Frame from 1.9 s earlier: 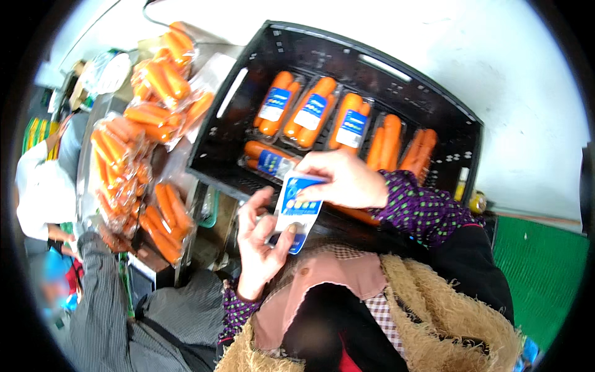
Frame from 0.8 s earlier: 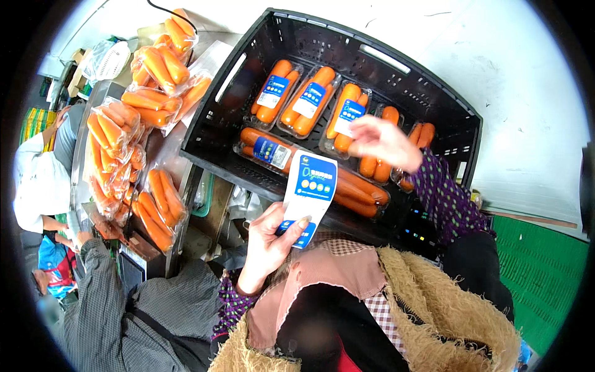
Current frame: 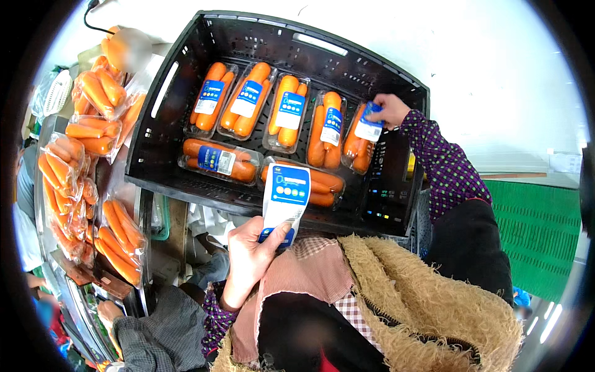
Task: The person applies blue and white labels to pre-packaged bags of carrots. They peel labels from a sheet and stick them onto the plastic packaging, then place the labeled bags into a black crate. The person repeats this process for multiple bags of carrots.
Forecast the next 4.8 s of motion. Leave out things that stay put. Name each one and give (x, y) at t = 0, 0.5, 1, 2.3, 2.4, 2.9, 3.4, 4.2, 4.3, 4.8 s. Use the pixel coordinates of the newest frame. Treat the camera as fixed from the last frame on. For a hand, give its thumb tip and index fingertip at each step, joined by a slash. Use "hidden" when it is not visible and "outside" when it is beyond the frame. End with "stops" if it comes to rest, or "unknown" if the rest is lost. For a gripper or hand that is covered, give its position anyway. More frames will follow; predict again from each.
strip of blue and white labels: (284, 205) (275, 203) (258, 214) (260, 201) (261, 203) (260, 201) (264, 217) (271, 222) (275, 221) (294, 212)
blue and white label: (370, 122) (374, 143) stops
left hand: (286, 226)/(279, 225) (279, 222)/(272, 211) (264, 231)/(258, 222) (266, 223)/(262, 219) (269, 223)/(264, 220) (268, 221)/(263, 219) (268, 227)/(264, 223) (275, 237)/(268, 227) (280, 238)/(272, 228) (291, 238)/(281, 225)
right hand: (365, 115)/(370, 108) (358, 127)/(360, 121) (355, 124)/(362, 114) (328, 149)/(337, 138) (328, 152)/(335, 139) (329, 154)/(331, 149) (327, 155)/(329, 149) (312, 170)/(307, 154) (308, 189)/(297, 167) (308, 200)/(300, 185)

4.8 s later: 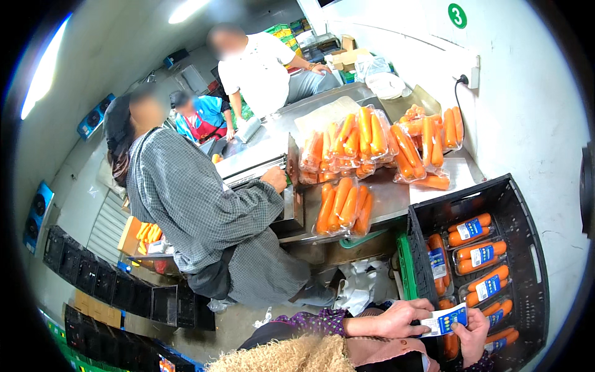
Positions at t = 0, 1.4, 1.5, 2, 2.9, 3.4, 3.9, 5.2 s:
strip of blue and white labels: (443, 322) (439, 312) (440, 311) (393, 278) (422, 302) (411, 298) (402, 285) (387, 225)
blue and white label: (450, 320) (484, 326) (482, 326) (501, 304) (443, 334) hidden hidden (455, 321)
left hand: (426, 330)/(431, 319) (427, 325)/(431, 316) (426, 324)/(431, 314) (398, 297)/(402, 286) (412, 313)/(415, 305) (399, 307)/(399, 300) (402, 290)/(406, 285) (386, 227)/(384, 223)
right hand: (453, 325)/(459, 315) (493, 318)/(499, 312) (490, 319)/(497, 313) (502, 301)/(508, 292) (447, 321)/(456, 310) (433, 290)/(435, 272) (406, 284)/(409, 278) (419, 288)/(423, 286)

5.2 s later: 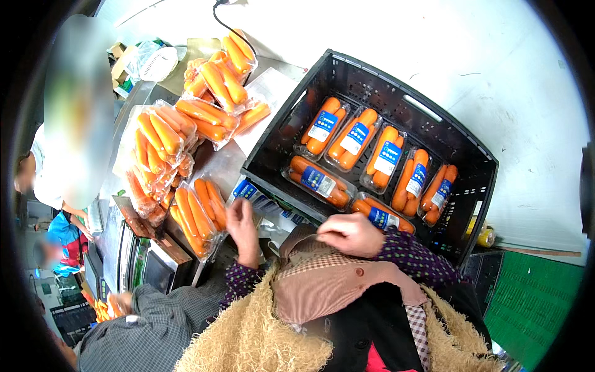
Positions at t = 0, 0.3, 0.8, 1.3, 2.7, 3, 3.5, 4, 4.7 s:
sheet of small green QR stickers: (263, 107) (263, 107) (273, 102) (229, 80) (327, 233) (267, 208) (281, 195) (308, 184) (324, 182)
left hand: (247, 200)/(243, 198) (245, 147)/(236, 143) (271, 132)/(268, 130) (202, 101)/(210, 102) (270, 193)/(274, 182) (167, 165)/(179, 164) (118, 101)/(139, 101) (173, 64)/(192, 71) (280, 94)/(280, 114)
right hand: (322, 238)/(324, 233) (349, 214)/(353, 213) (362, 203)/(366, 202) (360, 203)/(364, 200) (264, 153)/(287, 159) (347, 160)/(334, 128) (381, 169)/(370, 141) (396, 200)/(409, 187) (454, 181)/(453, 181)

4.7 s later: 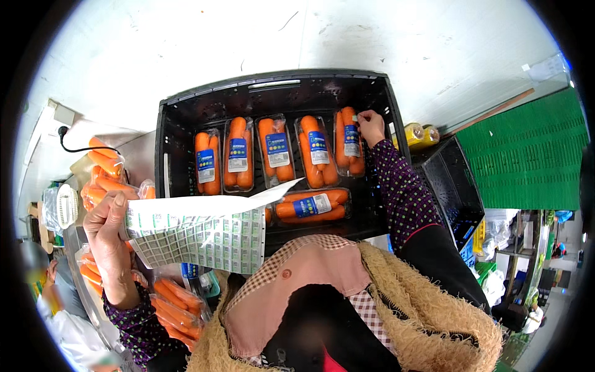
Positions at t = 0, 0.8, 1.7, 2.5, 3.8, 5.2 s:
sheet of small green QR stickers: (200, 232) (190, 226) (203, 219) (190, 216) (147, 267) (156, 278)
left hand: (119, 196)/(133, 207) (115, 187)/(129, 190) (119, 166)/(129, 172) (109, 182)/(119, 185) (46, 268)/(52, 257) (59, 296)/(63, 284)
right hand: (357, 116)/(357, 116) (353, 120)/(360, 123) (272, 191)/(273, 184) (314, 127)/(319, 127) (277, 127)/(278, 127) (217, 151)/(205, 129)

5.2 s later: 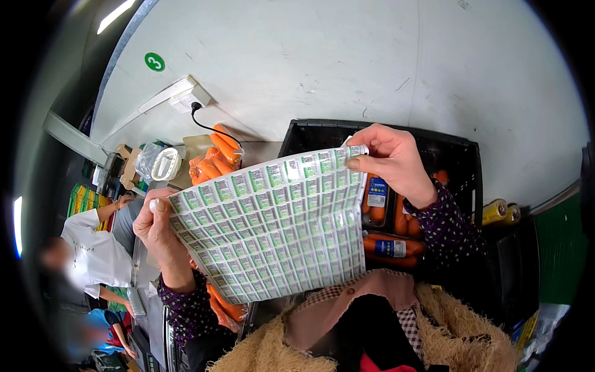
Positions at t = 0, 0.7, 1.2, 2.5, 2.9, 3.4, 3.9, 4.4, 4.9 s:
sheet of small green QR stickers: (271, 226) (256, 227) (259, 239) (282, 240) (251, 247) (249, 255) (247, 254) (251, 261) (236, 264)
left hand: (164, 200)/(172, 197) (154, 214)/(161, 203) (168, 210)/(173, 203) (211, 212)/(203, 219) (195, 224)/(198, 227) (186, 236)/(189, 235) (189, 235)/(192, 235) (188, 246)/(189, 245) (159, 271)/(160, 266)
right hand: (351, 163)/(347, 147) (346, 191)/(348, 188) (322, 208)/(316, 191) (319, 196)/(318, 191) (352, 158)/(343, 158) (356, 165)/(357, 168) (350, 166)/(353, 169) (320, 164)/(324, 163) (308, 213)/(306, 205)

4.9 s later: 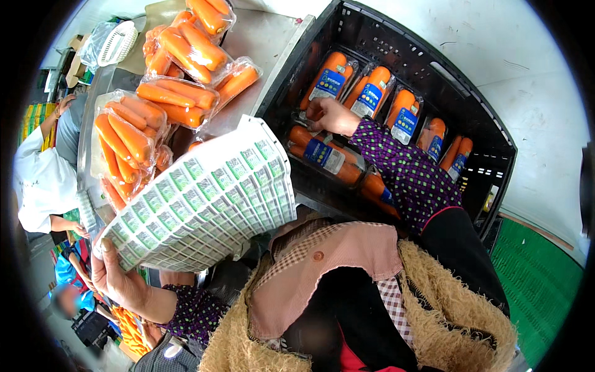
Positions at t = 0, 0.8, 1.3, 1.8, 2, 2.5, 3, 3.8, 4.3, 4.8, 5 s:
sheet of small green QR stickers: (205, 200) (200, 209) (223, 213) (230, 226) (241, 219) (260, 325) (231, 337) (180, 249) stops
clear pack of carrots: (124, 139) (124, 139) (124, 139) (124, 139) (124, 139) (124, 139) (124, 139) (121, 138) (127, 141) (178, 117) (357, 133)
clear pack of carrots: (91, 197) (91, 197) (91, 197) (91, 197) (91, 197) (91, 197) (91, 197) (116, 152) (122, 161) (126, 85) (282, 84)
left hand: (103, 246)/(101, 234) (98, 275)/(98, 263) (110, 290)/(105, 274) (125, 301)/(120, 285) (136, 300)/(131, 286) outside/(152, 371) outside (124, 149)/(121, 167) (118, 157)/(127, 167) (118, 126)/(128, 119) (258, 86)/(266, 88)
right hand: (309, 129)/(308, 117) (372, 170)/(362, 155) (372, 172)/(364, 168) (368, 179)/(366, 170) (363, 182)/(362, 165) (385, 342)/(367, 331) outside (115, 137)/(107, 102) (109, 145)/(117, 111) (182, 66)/(188, 50) (393, 96)/(367, 83)

